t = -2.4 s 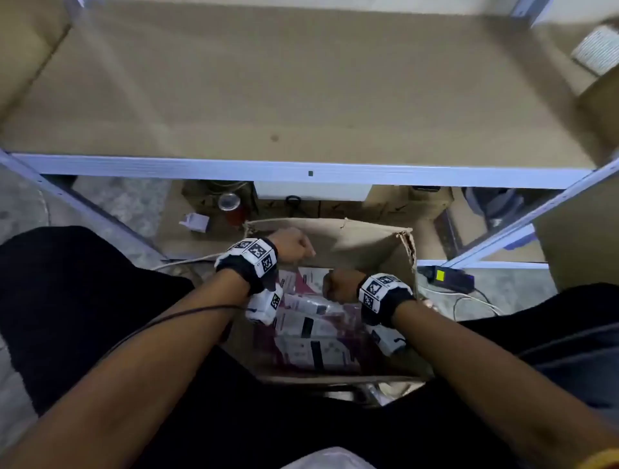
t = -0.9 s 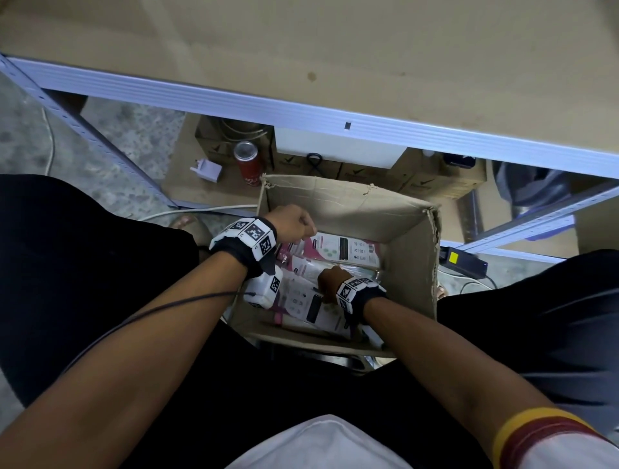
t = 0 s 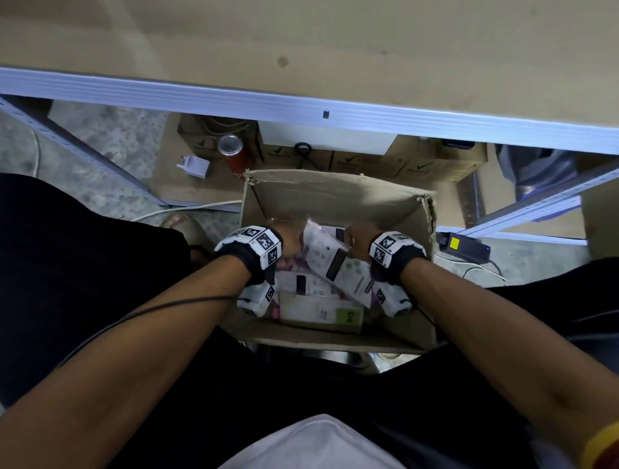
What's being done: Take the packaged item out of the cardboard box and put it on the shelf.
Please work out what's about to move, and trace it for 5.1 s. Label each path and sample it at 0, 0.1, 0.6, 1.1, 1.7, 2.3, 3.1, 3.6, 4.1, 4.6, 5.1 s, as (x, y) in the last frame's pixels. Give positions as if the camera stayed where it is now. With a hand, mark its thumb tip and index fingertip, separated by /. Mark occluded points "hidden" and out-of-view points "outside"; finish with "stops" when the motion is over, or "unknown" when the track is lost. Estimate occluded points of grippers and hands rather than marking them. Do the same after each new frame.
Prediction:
purple and white packet bundle: (337, 263) (343, 251) (342, 221) (345, 228) (344, 234) (346, 228) (454, 135) (458, 15) outside outside outside
white packet bundle with green label: (319, 312) (319, 312) (319, 312) (315, 300) (314, 308) (324, 296) (324, 222) outside outside outside outside
left hand: (297, 247)/(292, 253) (300, 268)/(294, 269) (304, 298)/(322, 274) (292, 275)/(293, 256) (291, 292)/(297, 267) (312, 282)/(309, 266) (306, 180)/(306, 160) outside/(246, 11) outside outside outside
right hand: (347, 252)/(349, 243) (354, 240)/(354, 230) (363, 213)/(359, 206) (368, 217)/(364, 216) (366, 223)/(363, 221) (369, 213)/(365, 214) (504, 115)/(508, 108) (499, 20)/(508, 22) outside outside outside

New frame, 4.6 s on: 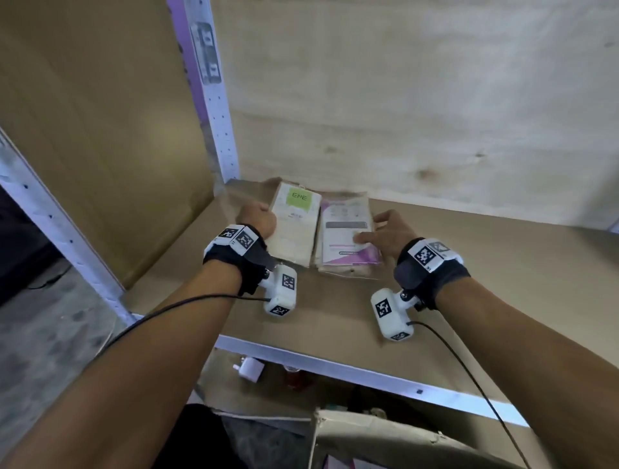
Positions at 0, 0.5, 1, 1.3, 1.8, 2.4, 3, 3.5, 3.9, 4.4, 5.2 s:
purple and white packet bundle: (346, 235) (324, 226) stops
white packet bundle with green label: (294, 223) (275, 215) (272, 219) stops
left hand: (269, 220)/(272, 213) (260, 208)/(255, 207) (306, 256)/(315, 252) (378, 361)/(388, 357) outside outside outside outside outside outside outside
right hand: (356, 241)/(374, 223) (331, 219)/(347, 215) (402, 301)/(395, 300) (483, 439)/(472, 429) outside outside outside outside outside outside outside

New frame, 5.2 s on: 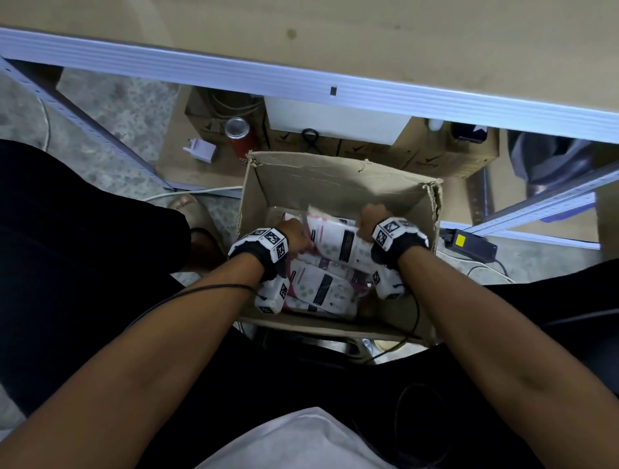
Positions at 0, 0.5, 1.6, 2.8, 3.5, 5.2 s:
pink and white packet bundle: (343, 244) (343, 227) (354, 218) (350, 235) (385, 199) outside
pink and white packet bundle: (321, 288) (321, 288) (332, 282) (332, 278) (325, 231) outside
left hand: (309, 246)/(304, 252) (311, 278)/(320, 259) (315, 253)/(317, 248) (325, 256)/(331, 257) (316, 181)/(323, 176) outside
right hand: (360, 227)/(361, 226) (370, 213)/(365, 212) (382, 211)/(376, 208) (367, 220)/(362, 214) (404, 167)/(395, 162) outside

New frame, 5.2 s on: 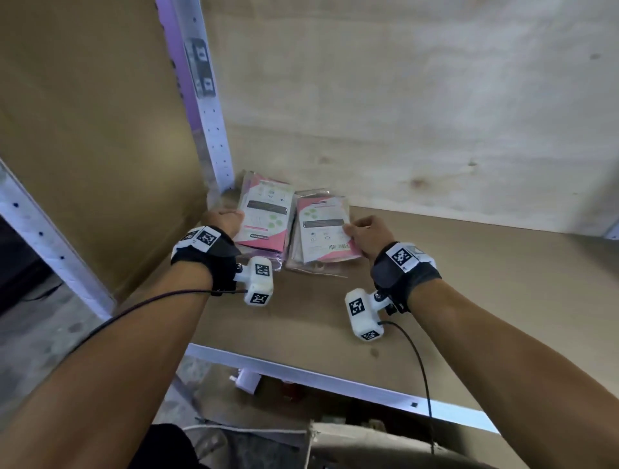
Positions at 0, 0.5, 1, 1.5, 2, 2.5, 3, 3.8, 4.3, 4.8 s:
pink and white packet bundle: (265, 213) (263, 217) (261, 225) stops
left hand: (239, 216)/(236, 215) (251, 212)/(235, 215) (307, 278)/(302, 300) outside outside outside outside outside outside outside
right hand: (343, 225)/(351, 226) (339, 222)/(342, 226) (397, 334)/(404, 344) outside outside outside outside outside outside outside

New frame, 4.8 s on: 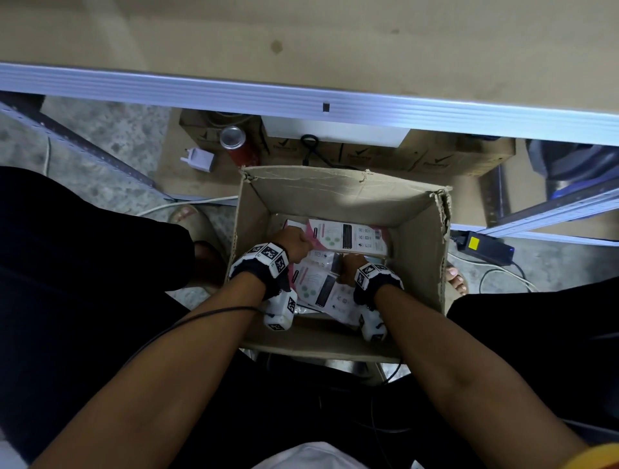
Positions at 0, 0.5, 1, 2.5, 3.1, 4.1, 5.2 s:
pink and white packet bundle: (326, 291) (335, 250) (351, 229) (346, 233) (360, 236) outside outside
pink and white packet bundle: hidden (327, 295) (327, 295) (329, 291) (327, 275) outside outside
left hand: (308, 244)/(306, 251) (306, 254)/(301, 254) (307, 276)/(315, 264) (319, 274)/(325, 270) (326, 254)/(321, 246) outside outside
right hand: (337, 274)/(340, 265) (356, 245)/(352, 248) (384, 234)/(376, 238) (380, 228)/(367, 230) (386, 218)/(375, 220) outside outside

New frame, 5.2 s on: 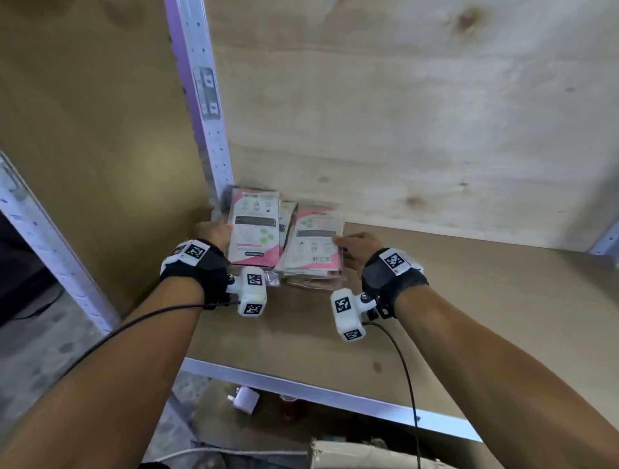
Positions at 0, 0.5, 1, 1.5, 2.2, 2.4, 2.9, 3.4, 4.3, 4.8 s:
pink and white packet bundle: (255, 227) (251, 234) (251, 256) (251, 256) (251, 256) hidden hidden hidden hidden hidden
left hand: (231, 227)/(227, 232) (247, 229)/(242, 233) (313, 339)/(319, 335) outside outside outside outside outside outside outside
right hand: (332, 242)/(335, 246) (352, 251)/(350, 249) (425, 409)/(421, 402) outside outside outside outside outside outside outside

